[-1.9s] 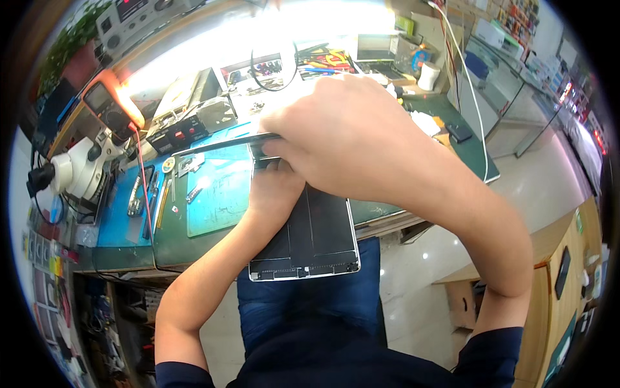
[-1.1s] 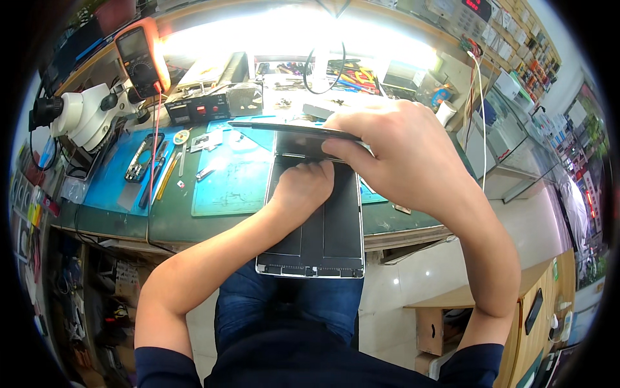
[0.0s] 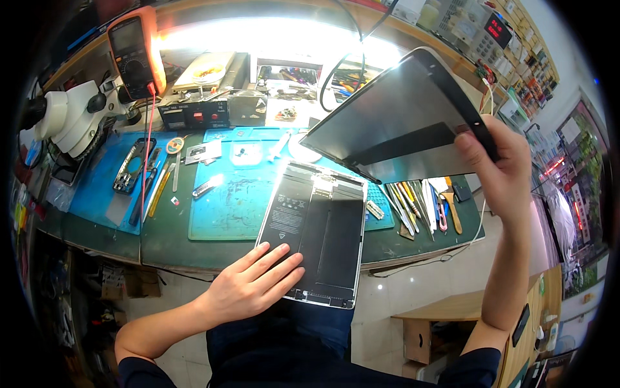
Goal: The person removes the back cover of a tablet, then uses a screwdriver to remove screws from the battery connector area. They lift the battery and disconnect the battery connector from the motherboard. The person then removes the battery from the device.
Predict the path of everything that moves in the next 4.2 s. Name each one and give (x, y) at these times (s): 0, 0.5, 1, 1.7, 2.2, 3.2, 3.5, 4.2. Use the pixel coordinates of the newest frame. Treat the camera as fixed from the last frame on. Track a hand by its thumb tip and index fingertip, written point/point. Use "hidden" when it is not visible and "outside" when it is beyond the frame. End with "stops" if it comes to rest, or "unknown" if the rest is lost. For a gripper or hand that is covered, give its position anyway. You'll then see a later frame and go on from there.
tablet display panel with silver back and black stripe: (399, 126) (485, 167) (238, 255) (88, 239) (90, 222) stops
open tablet body with black battery: (313, 231) (300, 216) (281, 211) (281, 211) (281, 211) (267, 239) (259, 238) (288, 229)
left hand: (283, 284)/(298, 270) (275, 265)/(296, 245) (235, 365)/(245, 320) (85, 260)/(90, 244) (89, 236)/(104, 229) (190, 293)/(206, 262) (193, 291)/(206, 258) (215, 218)/(228, 211)
right hand: (459, 138)/(460, 136) (506, 224)/(495, 206) (324, 297)/(325, 250) (261, 364)/(236, 332) (335, 311)/(324, 310) (360, 245)/(372, 201) (338, 237)/(328, 212) (419, 191)/(420, 188)

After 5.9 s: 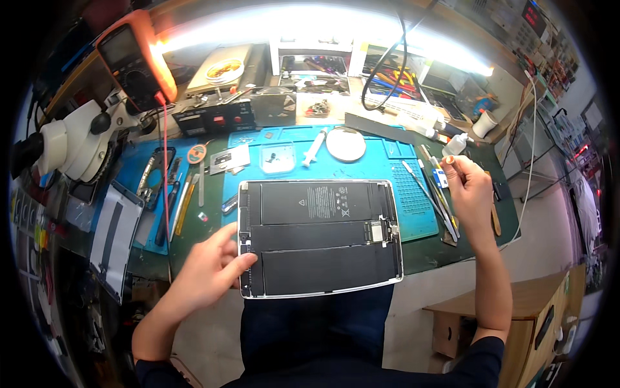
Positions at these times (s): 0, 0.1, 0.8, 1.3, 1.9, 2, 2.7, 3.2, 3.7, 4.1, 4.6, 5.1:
open tablet body with black battery: (318, 237) (323, 239) (322, 241) (318, 243) (314, 247) (318, 238) (305, 222) (303, 222) (302, 221) stops
precision screwdriver with copper cap: (449, 163) (438, 178) (412, 212) (385, 187) (377, 188) (386, 187) (373, 191) (371, 192) (371, 195) stops
left hand: (252, 259)/(248, 228) (249, 262)/(242, 229) (295, 345)/(294, 327) (296, 295)/(313, 288) (292, 269)/(284, 236) (304, 274)/(285, 235) (251, 228)/(262, 210) (250, 227)/(259, 208) stops
right hand: (446, 166)/(449, 165) (425, 177)/(420, 167) (407, 193)/(390, 177) (388, 184)/(365, 174) (350, 198)/(338, 197) (354, 192)/(344, 195) (358, 210)/(343, 205) (357, 212)/(353, 212) (358, 214)/(348, 209) stops

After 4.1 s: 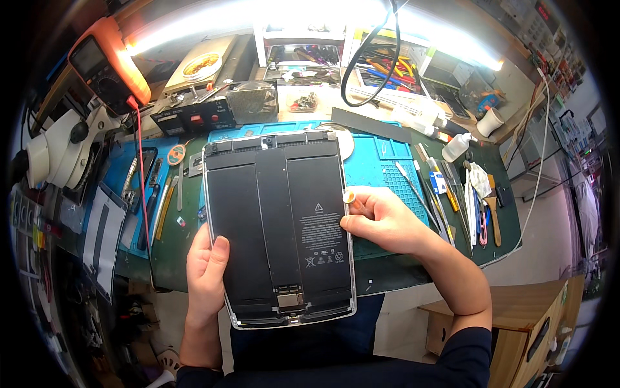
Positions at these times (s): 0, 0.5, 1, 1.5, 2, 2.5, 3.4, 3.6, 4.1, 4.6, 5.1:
left hand: (222, 234)/(233, 213) (223, 235)/(233, 211) (222, 236)/(231, 211) (221, 237)/(231, 212) (222, 237)/(232, 213) (222, 237)/(232, 214) (221, 238)/(233, 214) (221, 237)/(232, 214) (228, 239)/(233, 213) (239, 243)/(238, 214) (239, 245)/(240, 213)

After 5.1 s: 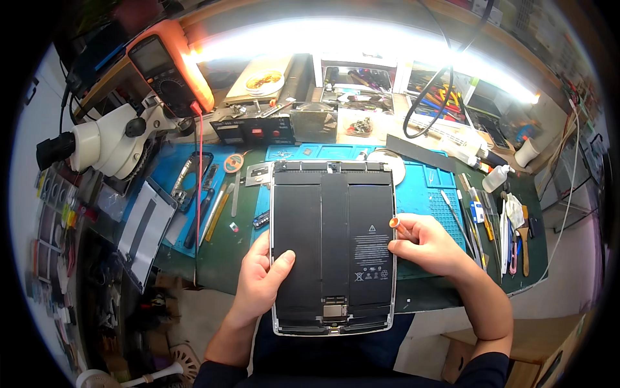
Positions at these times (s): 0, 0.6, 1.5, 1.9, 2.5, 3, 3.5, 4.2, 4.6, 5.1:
precision screwdriver with copper cap: (400, 229) (400, 228) (398, 229) (398, 229) (405, 224) (405, 219) (404, 219) (403, 218) (416, 215) (421, 215)
left hand: (291, 255)/(294, 226) (291, 255)/(294, 226) (289, 254)/(293, 227) (289, 254)/(294, 227) (286, 249)/(293, 222) (283, 244)/(294, 221) (282, 242)/(294, 222) (283, 243)/(294, 220) (285, 239)/(293, 214) (287, 240)/(292, 213)
right hand: (388, 246)/(388, 241) (391, 246)/(381, 235) (388, 247)/(377, 234) (389, 246)/(377, 234) (389, 240)/(384, 230) (388, 236)/(380, 221) (386, 235)/(378, 222) (385, 234)/(378, 222) (390, 232)/(378, 219) (396, 233)/(382, 217)

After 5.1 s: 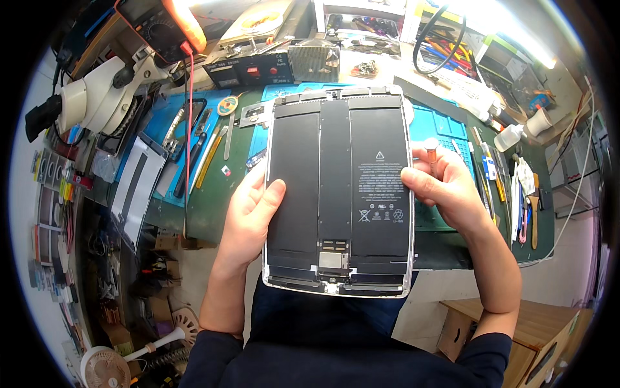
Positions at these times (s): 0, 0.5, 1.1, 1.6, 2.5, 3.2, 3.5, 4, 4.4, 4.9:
open tablet body with black battery: (337, 190) (359, 224) (358, 222) (362, 210) stops
precision screwdriver with copper cap: (433, 158) (430, 160) (474, 128) (456, 174) (452, 177) (449, 179) (446, 180) (446, 177) (445, 178) (471, 166)
left hand: (283, 180)/(290, 153) (326, 278)/(340, 265) (344, 280)/(366, 276) (352, 271)/(374, 294) (349, 334)/(360, 331) (409, 191)/(427, 147) (432, 197)/(445, 166) (436, 203)/(444, 171) (430, 209)/(433, 178) (404, 169)/(398, 161)
right hand: (406, 175)/(389, 160) (405, 163)/(392, 162) (487, 106)/(453, 101) (441, 181)/(453, 135) (438, 186)/(437, 148) (441, 186)/(435, 151) (441, 188)/(434, 148) (438, 190)/(438, 140) (437, 190)/(438, 138) (463, 172)/(485, 124)

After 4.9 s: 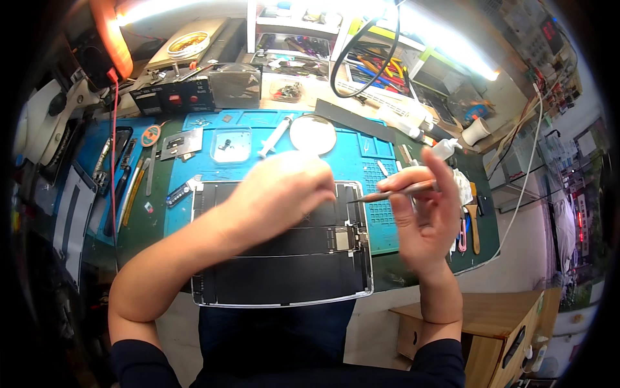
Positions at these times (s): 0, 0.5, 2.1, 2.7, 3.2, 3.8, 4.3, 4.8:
precision screwdriver with copper cap: (395, 191) (390, 184) (317, 207) (330, 202) (332, 203) (333, 220) (326, 238) (328, 232)
left hand: (326, 196)/(319, 188) (237, 137)/(235, 132) (313, 222)/(331, 172) (321, 227)/(329, 188) (315, 234)/(309, 211) (247, 143)/(244, 139) (236, 137)/(236, 132) (239, 143)/(243, 136)
right hand: (387, 196)/(412, 146) (387, 186)/(406, 143) (318, 220)/(295, 188) (330, 218)/(312, 162) (324, 213)/(312, 162) (339, 224)/(309, 175) (326, 248)/(303, 209) (333, 246)/(307, 199)

